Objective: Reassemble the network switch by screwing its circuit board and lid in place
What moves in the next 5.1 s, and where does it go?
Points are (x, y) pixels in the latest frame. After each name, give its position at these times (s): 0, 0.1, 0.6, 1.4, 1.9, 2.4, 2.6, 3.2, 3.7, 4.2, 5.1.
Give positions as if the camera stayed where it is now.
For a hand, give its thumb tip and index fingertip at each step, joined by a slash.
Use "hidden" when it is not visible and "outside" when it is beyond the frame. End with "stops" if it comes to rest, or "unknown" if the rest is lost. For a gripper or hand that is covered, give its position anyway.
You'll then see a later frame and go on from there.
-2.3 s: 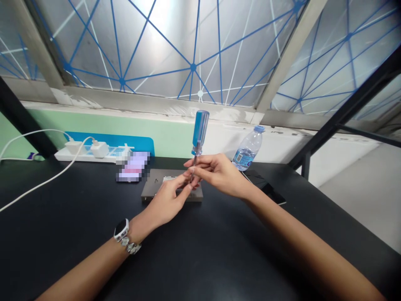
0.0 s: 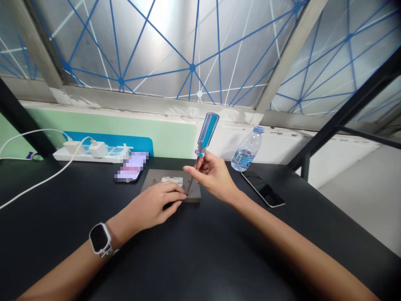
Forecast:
blue-handled screwdriver: (201, 151) (201, 152) (197, 151) (218, 152) (234, 174) (237, 175) (235, 174) (204, 132) (209, 138) (203, 139) (202, 140)
network switch body with circuit board: (171, 185) (171, 185) (171, 185) (171, 185) (173, 185) (180, 198) (179, 197) stops
left hand: (178, 201)/(187, 200) (178, 203)/(188, 203) (178, 202)/(186, 202) (180, 203)/(189, 202) (186, 202)/(195, 176) (186, 178)/(181, 172) (182, 180)/(192, 176) (178, 178)/(185, 175) stops
right hand: (185, 171)/(197, 170) (185, 172)/(192, 169) (184, 176)/(193, 180) (206, 162)/(204, 170) (224, 178)/(218, 186) (225, 180)/(218, 189) (225, 178)/(217, 186) (193, 142)/(195, 149) (198, 146)/(199, 155) (192, 154)/(199, 156) (193, 155)/(192, 160)

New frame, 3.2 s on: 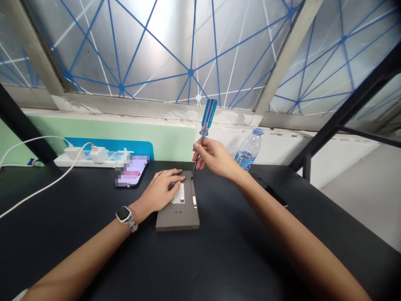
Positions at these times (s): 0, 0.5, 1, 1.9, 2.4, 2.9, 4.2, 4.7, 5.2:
blue-handled screwdriver: (204, 135) (209, 142) (203, 143) (202, 143) (218, 153) (211, 147) (199, 142) (201, 142) (195, 142)
right hand: (193, 146)/(195, 153) (198, 150)/(200, 159) (193, 158)/(200, 160) (194, 158)/(193, 164) (192, 160)/(197, 161) (186, 157)/(196, 164) (191, 166)/(185, 160) (191, 164)/(192, 164) (188, 166)/(191, 165)

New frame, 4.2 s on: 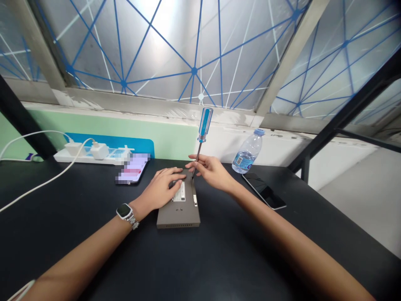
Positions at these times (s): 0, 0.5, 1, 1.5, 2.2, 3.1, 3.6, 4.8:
blue-handled screwdriver: (201, 140) (204, 140) (197, 141) (198, 140) (202, 141) (192, 140) (197, 140) (196, 140)
right hand: (193, 164)/(187, 158) (192, 162)/(193, 163) (190, 164)/(193, 164) (190, 164)/(191, 164) (191, 163)/(198, 166) (192, 164)/(194, 165) stops

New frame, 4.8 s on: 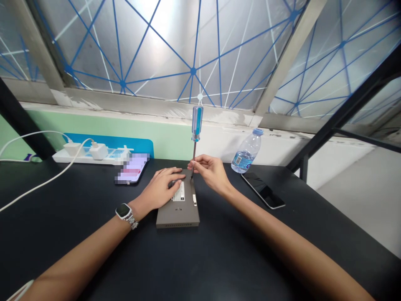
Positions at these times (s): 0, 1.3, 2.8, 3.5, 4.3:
blue-handled screwdriver: (195, 140) (203, 141) (204, 142) (201, 140) (212, 140)
right hand: (191, 162)/(192, 164) (193, 161)/(192, 164) (191, 161)/(197, 168) (191, 161)/(196, 164) (197, 155)/(200, 156)

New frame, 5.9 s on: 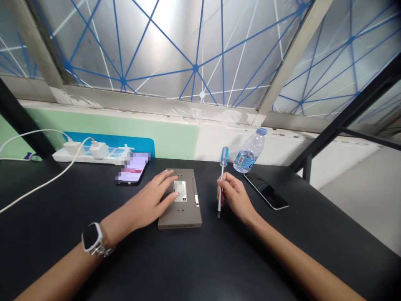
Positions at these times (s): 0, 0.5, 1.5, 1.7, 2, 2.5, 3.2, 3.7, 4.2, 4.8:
blue-handled screwdriver: (222, 176) (219, 189) (215, 171) stops
network switch body with circuit board: (180, 197) (187, 196) (188, 192) (190, 185) (195, 181) (188, 204) (186, 200) (189, 206) (188, 211) (190, 214)
grey metal switch lid: hidden hidden hidden hidden hidden (191, 201) (195, 193) (210, 174) (182, 164) (185, 167)
left hand: (175, 193)/(178, 178) (183, 195)/(185, 180) (177, 189)/(175, 170) (176, 183)/(173, 162) (165, 172)/(167, 159) (180, 185)/(187, 184) (182, 183)/(182, 176) (186, 189)/(183, 184) (178, 198)/(170, 175) (180, 202)/(176, 181)
right hand: (217, 178)/(222, 186) (221, 192)/(226, 199) (197, 193)/(196, 196) (203, 189)/(200, 173) (207, 192)/(209, 181) (215, 201)/(209, 195) (206, 188)/(209, 198) (223, 175)/(221, 173) (197, 169)/(195, 167) (204, 171)/(209, 168)

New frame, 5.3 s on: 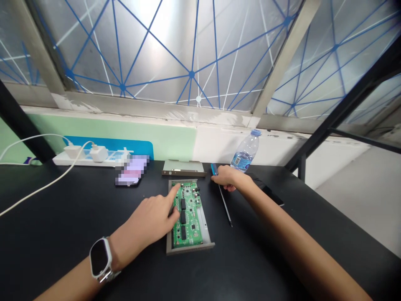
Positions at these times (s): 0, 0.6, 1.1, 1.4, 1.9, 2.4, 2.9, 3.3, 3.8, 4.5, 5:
blue-handled screwdriver: (220, 189) (216, 147) (211, 143) (205, 145) (206, 148) (218, 150) (209, 148) (206, 150) (204, 150) (198, 145) (197, 147)
left hand: (178, 205)/(178, 184) (191, 177)/(195, 180) (186, 182)/(192, 183) (185, 183)/(191, 184) (188, 184)/(192, 182) (195, 177)/(202, 177) (194, 176)/(200, 177) stops
right hand: (210, 180)/(219, 184) (207, 141)/(209, 151) (197, 149)/(200, 150) (195, 151)/(198, 151) (194, 152)/(196, 151) (196, 151)/(195, 151) (191, 151)/(206, 160) (191, 148)/(204, 162) (191, 150)/(198, 159) (187, 147)/(202, 157) (187, 146)/(198, 157)

